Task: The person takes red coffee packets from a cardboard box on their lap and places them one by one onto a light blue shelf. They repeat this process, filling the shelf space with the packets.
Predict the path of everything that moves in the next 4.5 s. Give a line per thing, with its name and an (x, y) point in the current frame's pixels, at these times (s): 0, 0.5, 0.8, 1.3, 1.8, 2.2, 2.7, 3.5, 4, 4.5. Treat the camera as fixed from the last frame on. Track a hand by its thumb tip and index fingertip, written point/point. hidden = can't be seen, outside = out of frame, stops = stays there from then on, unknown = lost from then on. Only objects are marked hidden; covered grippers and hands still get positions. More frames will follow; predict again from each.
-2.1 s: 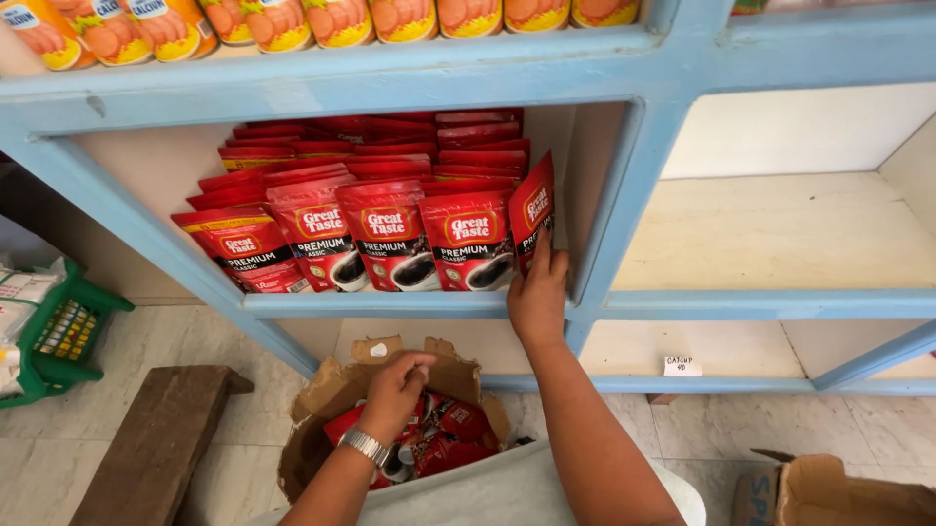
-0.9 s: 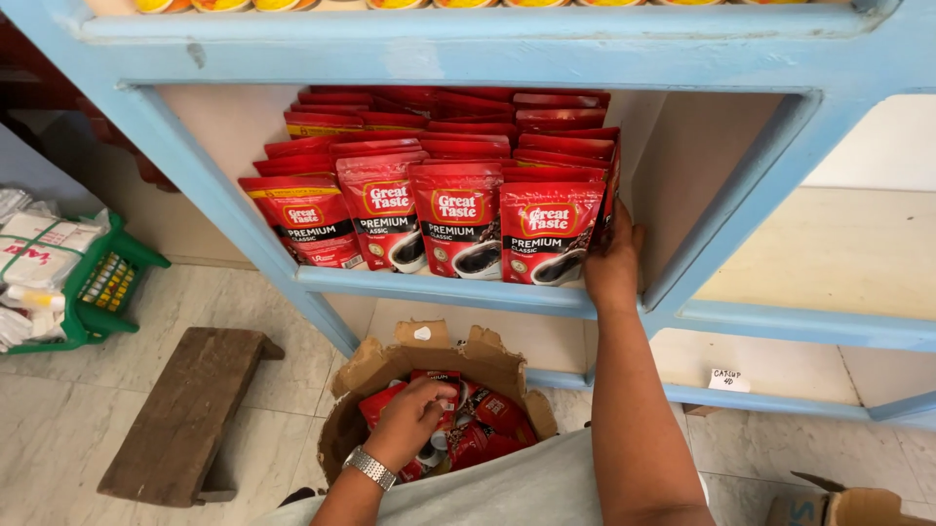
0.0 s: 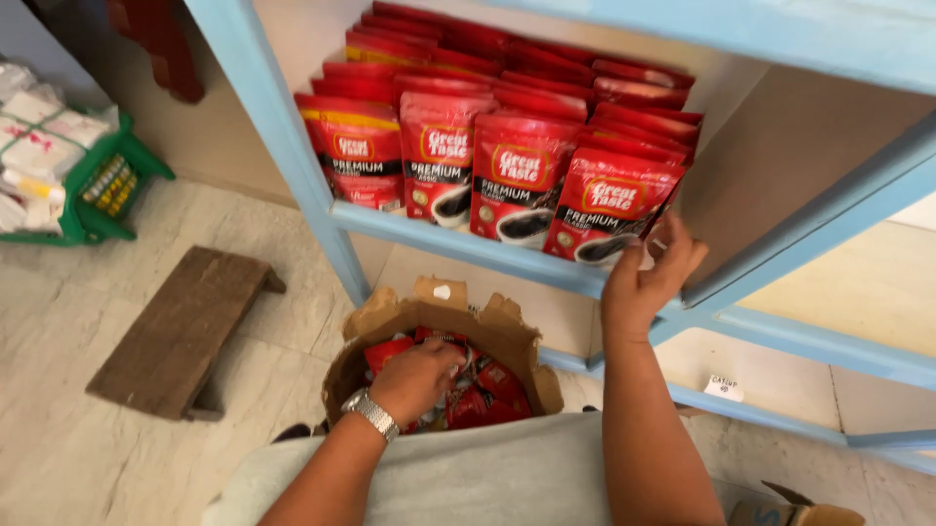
left hand: (448, 378)/(460, 364) (440, 367)/(445, 359) (421, 362)/(429, 354) (402, 362)/(413, 352) (401, 361)/(413, 349) (418, 362)/(426, 350) (420, 374)/(428, 359) (252, 437)/(256, 424) outside outside/(307, 523)
right hand: (640, 246)/(672, 209) (455, 333)/(451, 322) (458, 351)/(459, 345) (455, 369)/(451, 343) (452, 357)/(454, 343) (444, 353)/(441, 331) (567, 401)/(565, 386) (602, 399)/(606, 386) (596, 389)/(601, 381) (595, 393)/(601, 386)

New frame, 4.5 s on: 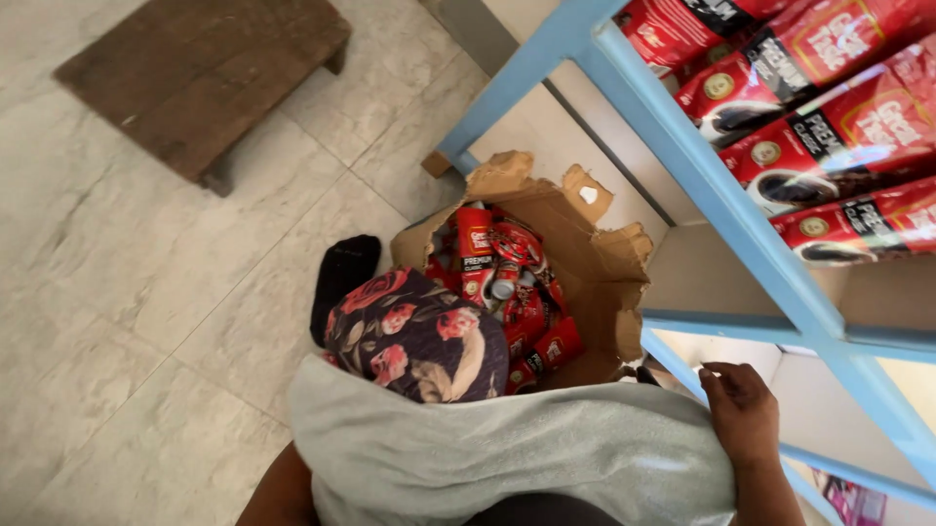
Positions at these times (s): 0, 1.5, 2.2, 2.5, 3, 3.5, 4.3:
red Great Taste coffee packet: hidden hidden (248, 317) (342, 165) (743, 244) (686, 265) (691, 274)
left hand: (321, 374)/(318, 361) (326, 408)/(312, 384) (213, 332)/(207, 317) (307, 200)/(293, 173) (692, 237)/(691, 219) (663, 227)/(663, 213) (681, 251)/(685, 238)
right hand: (706, 374)/(708, 369) (721, 374)/(727, 365) (520, 332)/(527, 325) (531, 319)/(537, 282) (788, 263)/(767, 237) (731, 257)/(703, 251) (736, 260)/(722, 243)

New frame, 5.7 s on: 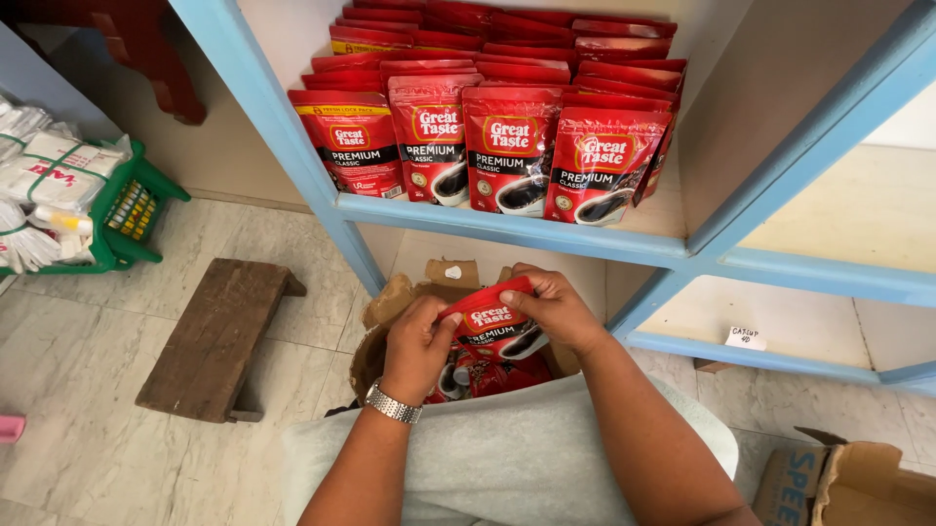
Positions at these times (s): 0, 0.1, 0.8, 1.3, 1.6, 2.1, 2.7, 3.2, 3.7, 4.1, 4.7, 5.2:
red Great Taste coffee packet: (494, 324) (493, 323) (498, 334) (497, 330) (500, 328) (499, 328) (506, 316) (520, 289) (558, 210) (610, 173) (637, 145) (648, 144)
left hand: (459, 316)/(449, 317) (458, 315)/(447, 317) (467, 325)/(462, 314) (472, 326)/(462, 326) (473, 326)/(468, 318) (471, 320)/(467, 318) (471, 332)/(463, 293) (486, 315)/(489, 313) (544, 243)/(541, 243) (599, 205)/(596, 206) (623, 184)/(613, 186) (606, 208)/(616, 185)
right hand: (503, 297)/(501, 302) (501, 295)/(496, 299) (495, 303)/(489, 307) (492, 304)/(489, 309) (499, 296)/(491, 303) (506, 289)/(498, 304) (531, 267)/(521, 280) (568, 247)/(560, 245) (568, 275)/(554, 271) (621, 257)/(603, 260) (637, 227)/(621, 204) (633, 216)/(626, 196)

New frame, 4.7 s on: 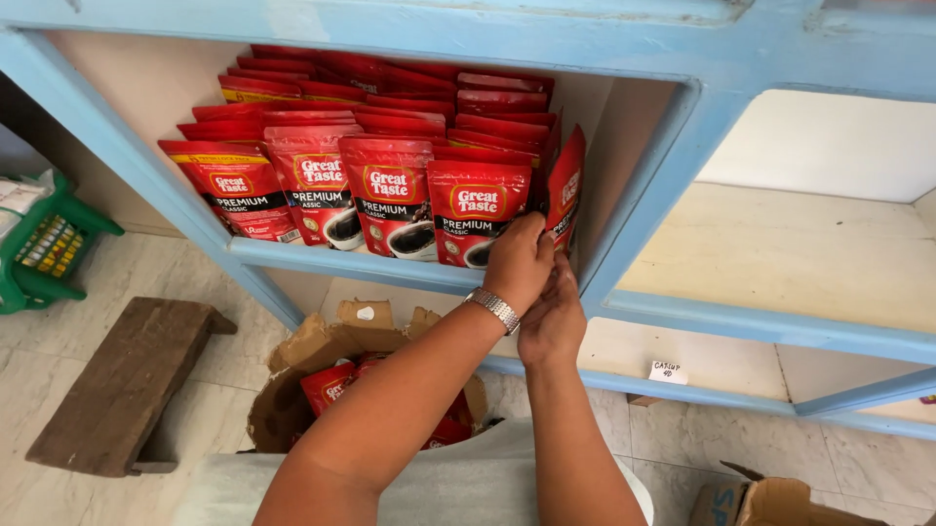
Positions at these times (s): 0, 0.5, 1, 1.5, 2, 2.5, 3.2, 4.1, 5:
red Great Taste coffee packet: (565, 193) (573, 193) (573, 204) (568, 177) (575, 161) (576, 163) hidden hidden (579, 176)
red Great Taste coffee packet: hidden hidden hidden hidden hidden hidden hidden (435, 423) (389, 383)
left hand: (551, 232)/(541, 234) (535, 257)/(544, 234) (431, 347)/(442, 337) (374, 357)/(385, 346) (352, 371)/(365, 357) (362, 398)/(375, 382) (360, 369)/(371, 353) (358, 375)/(369, 358) (387, 354)/(386, 338)
right hand: (568, 274)/(554, 250) (564, 264)/(559, 242) (525, 271)/(567, 238) (540, 245)/(592, 210) (547, 216)/(595, 178) (553, 206)/(595, 168) (431, 300)/(427, 279) (452, 404)/(447, 400) (398, 353)/(398, 345)

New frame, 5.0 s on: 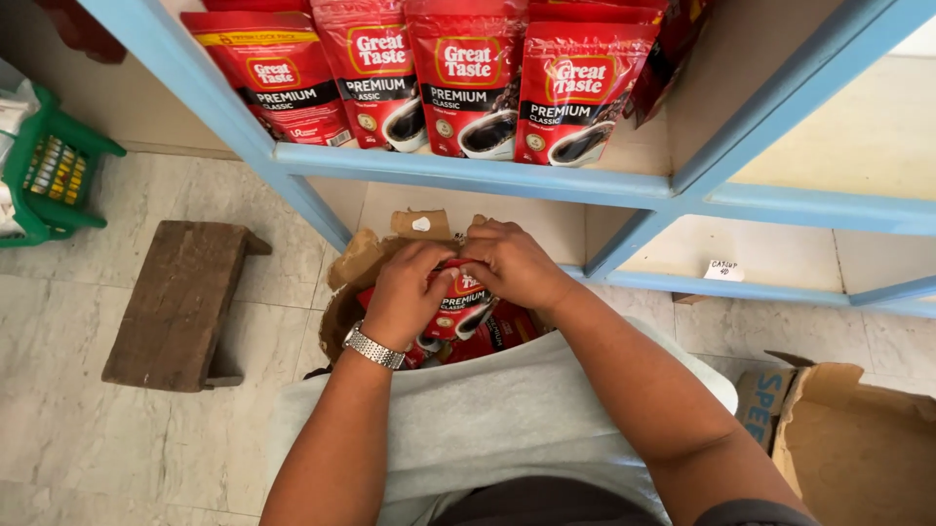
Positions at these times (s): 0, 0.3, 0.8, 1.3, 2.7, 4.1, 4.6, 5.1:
red Great Taste coffee packet: (461, 302) (463, 272) (456, 266) (469, 266) (459, 282) (499, 267) (484, 236) (532, 152)
left hand: (456, 271)/(453, 254) (452, 263)/(449, 254) (427, 249)/(422, 243) (425, 252)/(425, 250) (435, 269)/(433, 261) (464, 286)/(465, 267) (454, 263)/(454, 249) (498, 200)/(497, 176)
right hand: (466, 270)/(466, 261) (472, 263)/(471, 243) (485, 249)/(487, 246) (485, 250)/(493, 251) (465, 265)/(462, 261) (505, 234)/(507, 230) (505, 273)/(490, 236) (576, 209)/(545, 216)

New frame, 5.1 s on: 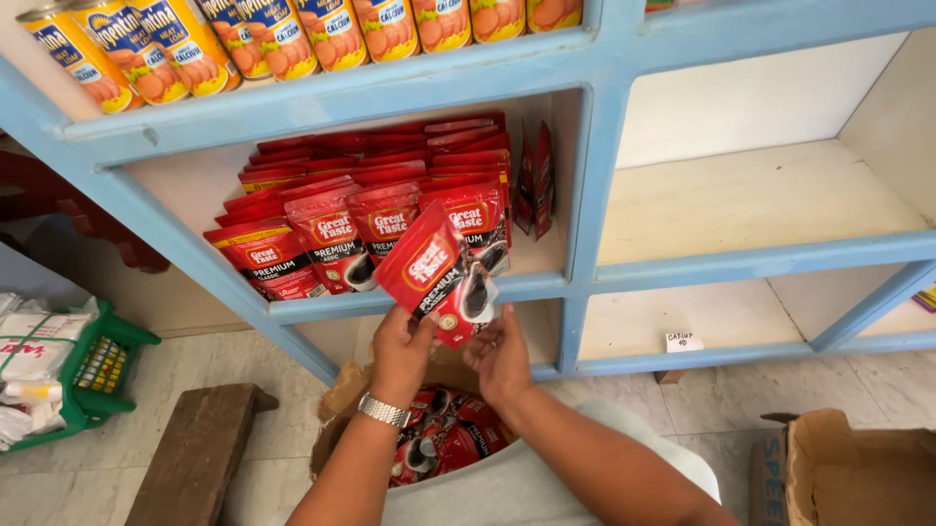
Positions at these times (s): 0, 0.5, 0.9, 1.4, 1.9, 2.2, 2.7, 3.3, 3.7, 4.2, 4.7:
red Great Taste coffee packet: (439, 276) (496, 243) (495, 225) (489, 212) (489, 199) (475, 204) (461, 225) (443, 250) stops
left hand: (434, 314)/(433, 296) (486, 282)/(478, 272) (487, 272)/(481, 256) (476, 286)/(478, 273) (453, 366)/(459, 359) (441, 388)/(446, 381) (414, 415)/(419, 410) (394, 417)/(402, 408) (387, 409)/(400, 395) (407, 414)/(416, 391) (404, 407)/(411, 390)
right hand: (506, 310)/(486, 320) (512, 291)/(505, 296) (504, 280)/(509, 284) (494, 270)/(514, 235) (495, 259)/(498, 246) (499, 256)/(502, 245) (497, 257)/(503, 249) (501, 249)/(507, 238) (380, 328)/(376, 325) (388, 323)/(384, 319) (382, 331)/(379, 327)

